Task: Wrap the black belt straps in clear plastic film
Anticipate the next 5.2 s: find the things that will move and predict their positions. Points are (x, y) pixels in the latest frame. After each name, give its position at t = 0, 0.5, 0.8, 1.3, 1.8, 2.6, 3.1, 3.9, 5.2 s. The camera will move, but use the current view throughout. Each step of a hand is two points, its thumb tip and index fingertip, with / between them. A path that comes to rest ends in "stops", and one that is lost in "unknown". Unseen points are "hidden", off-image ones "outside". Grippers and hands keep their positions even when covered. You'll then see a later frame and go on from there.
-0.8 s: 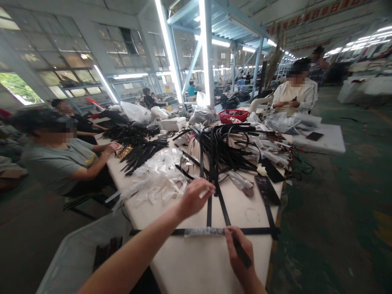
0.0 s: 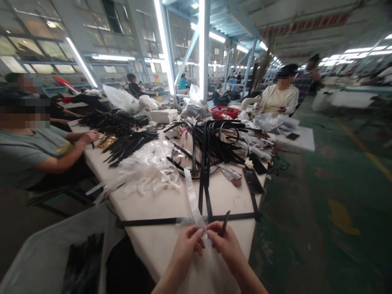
black belt strap: (211, 222) (211, 216) (209, 218) (212, 226) (211, 229) (219, 232) (213, 262) (219, 251) (221, 238)
clear plastic sleeve: (194, 204) (190, 198) (187, 202) (186, 200) (186, 201) (181, 202) (165, 220) (167, 225) (163, 223)
left hand: (204, 228)/(206, 232) (204, 226)/(202, 230) (202, 225)/(203, 224) (195, 213)/(195, 217) (198, 211)/(199, 214) (192, 230)/(196, 234) (180, 244)/(183, 255) (196, 261)/(195, 250) (199, 236)/(203, 232)
right hand: (208, 229)/(208, 230) (204, 232)/(202, 237) (203, 225)/(203, 234) (210, 231)/(205, 241) (203, 232)/(199, 248) (201, 243)/(201, 255) (199, 259)/(202, 273) (209, 249)/(212, 262) (218, 240)/(220, 249)

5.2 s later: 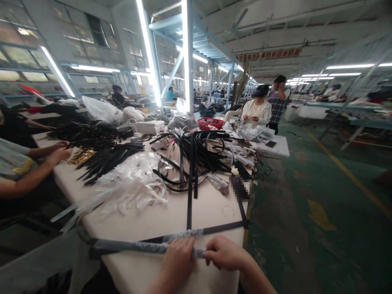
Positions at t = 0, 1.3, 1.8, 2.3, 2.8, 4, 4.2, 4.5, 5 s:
black belt strap: (211, 256) (189, 248) (157, 267) (178, 238) (196, 236) (182, 218) (177, 219) (179, 221) (179, 221)
clear plastic sleeve: (147, 247) (192, 246) (177, 263) (189, 237) (204, 234) (192, 218) (185, 220) stops
black belt strap with plastic wrap: (183, 235) (183, 235) (183, 235) (183, 235) (200, 233) (188, 215) (183, 217) stops
black belt strap: (191, 180) (191, 180) (191, 180) (191, 180) (191, 180) (193, 170) (193, 173) (195, 186) (196, 204)
clear plastic sleeve: hidden hidden hidden hidden hidden hidden hidden (132, 197) (154, 213)
left hand: (188, 258)/(193, 251) (110, 263)/(106, 267) outside (89, 246)/(80, 245) (192, 232)/(193, 234) (181, 226)/(183, 218) (172, 217)/(172, 210) (137, 201)/(134, 204) (153, 208)/(153, 210)
right hand: (208, 258)/(210, 268) (193, 252)/(187, 248) (138, 265)/(140, 266) (213, 233)/(215, 237) (210, 235)/(216, 234) (191, 175)/(192, 169) (194, 176)/(191, 173) (193, 215)/(193, 216) (177, 230)/(176, 220)

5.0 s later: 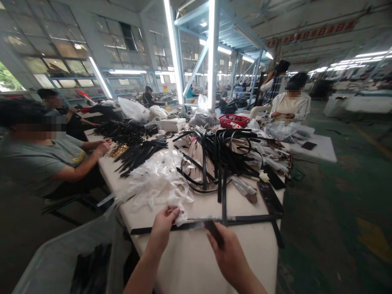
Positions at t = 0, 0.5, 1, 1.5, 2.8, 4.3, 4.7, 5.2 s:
black belt strap: (225, 212) (234, 228) (241, 251) (250, 276) outside outside outside outside
clear plastic sleeve: (179, 214) (179, 229) (172, 218) (193, 238) (173, 230) (172, 232) (154, 251) (163, 258)
left hand: (179, 209)/(178, 210) (166, 206)/(165, 203) (155, 187)/(155, 186) (183, 229)/(181, 232) (190, 243)/(192, 245) (208, 262)/(204, 261) (190, 267)/(188, 270) (202, 272)/(203, 288)
right hand: (206, 239)/(203, 227) (208, 277)/(209, 269) unknown

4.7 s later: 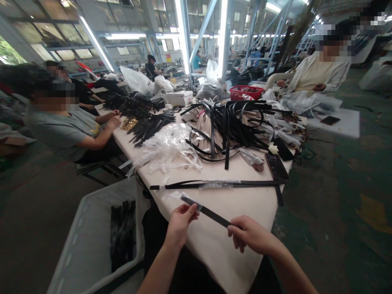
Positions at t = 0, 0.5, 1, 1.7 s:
black belt strap: (251, 237) (255, 231) (255, 221) (248, 215)
clear plastic sleeve: (171, 194) (179, 200) (183, 199) (186, 200)
left hand: (201, 207)/(199, 210) (211, 211)/(211, 221) (212, 201)/(208, 204) (216, 211)/(215, 205)
right hand: (226, 230)/(228, 239) (224, 217)/(226, 225) (234, 216)/(234, 223) (235, 215)/(237, 221)

